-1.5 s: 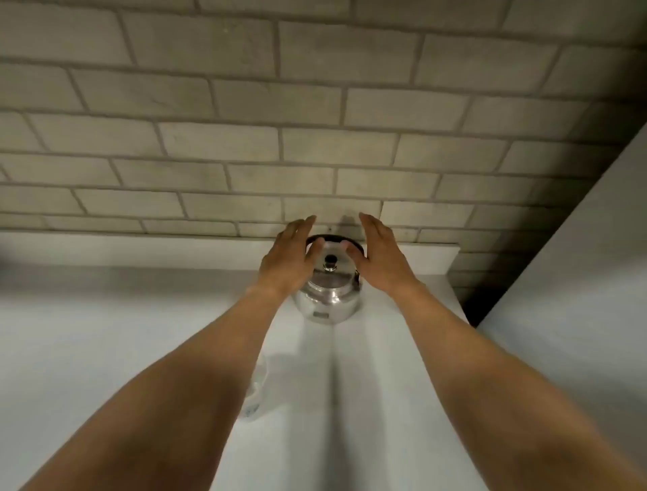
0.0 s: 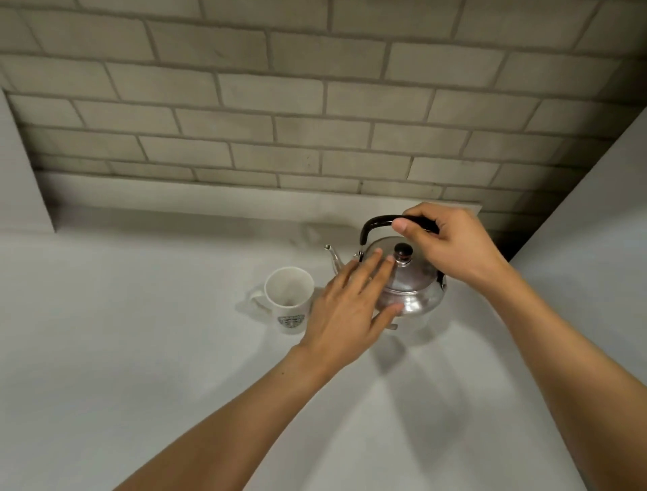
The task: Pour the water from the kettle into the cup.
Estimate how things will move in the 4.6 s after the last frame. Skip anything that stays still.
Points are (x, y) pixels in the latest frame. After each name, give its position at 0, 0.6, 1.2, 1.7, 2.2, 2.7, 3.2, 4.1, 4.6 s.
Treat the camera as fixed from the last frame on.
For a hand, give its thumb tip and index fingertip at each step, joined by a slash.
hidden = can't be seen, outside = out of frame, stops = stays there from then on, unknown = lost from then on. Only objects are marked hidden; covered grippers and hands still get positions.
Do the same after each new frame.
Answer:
silver kettle with black handle: (402, 279) (386, 292) (391, 281) (394, 271) (396, 268) (397, 265) (396, 262) (394, 257) (392, 258)
left hand: (399, 302)/(386, 256) (385, 301)/(362, 263) (380, 285)/(355, 253) (381, 275)/(360, 244) (381, 273)/(355, 245) (380, 267)/(357, 237) (376, 266)/(355, 238) (375, 259)/(357, 233) (372, 259)/(355, 235)
right hand: (398, 220)/(395, 225) (352, 229)/(360, 229) (315, 231)/(333, 224) (307, 229)/(326, 222) (305, 228)/(324, 217) (304, 225)/(330, 212) (301, 225)/(325, 212) (295, 221)/(321, 204) (293, 224)/(323, 207)

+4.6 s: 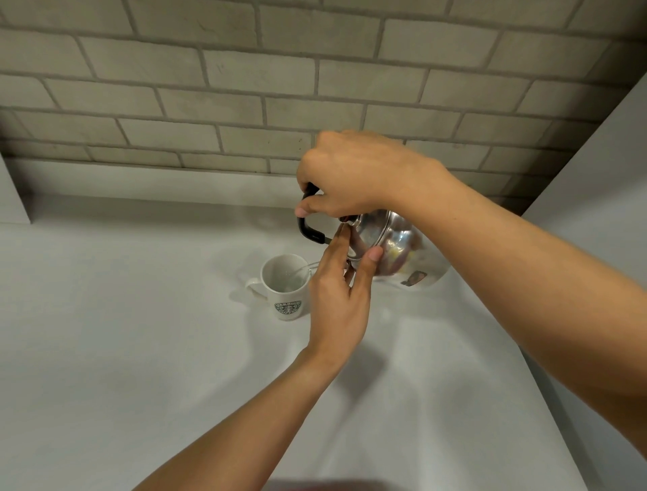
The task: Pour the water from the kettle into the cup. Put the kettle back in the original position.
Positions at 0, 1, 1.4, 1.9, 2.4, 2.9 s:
silver kettle with black handle: (391, 241) (382, 269) (386, 278) (365, 220) (348, 210) (345, 212)
left hand: (372, 243)/(353, 219) (358, 251)/(334, 244) (360, 227)/(367, 203) (340, 176)/(347, 163) (329, 174)/(336, 166) (326, 179)/(332, 170)
right hand: (290, 208)/(320, 191) (367, 202)/(373, 199) (385, 218)/(387, 214) (400, 177)/(390, 169) (377, 177)/(368, 176) (375, 184)/(366, 173)

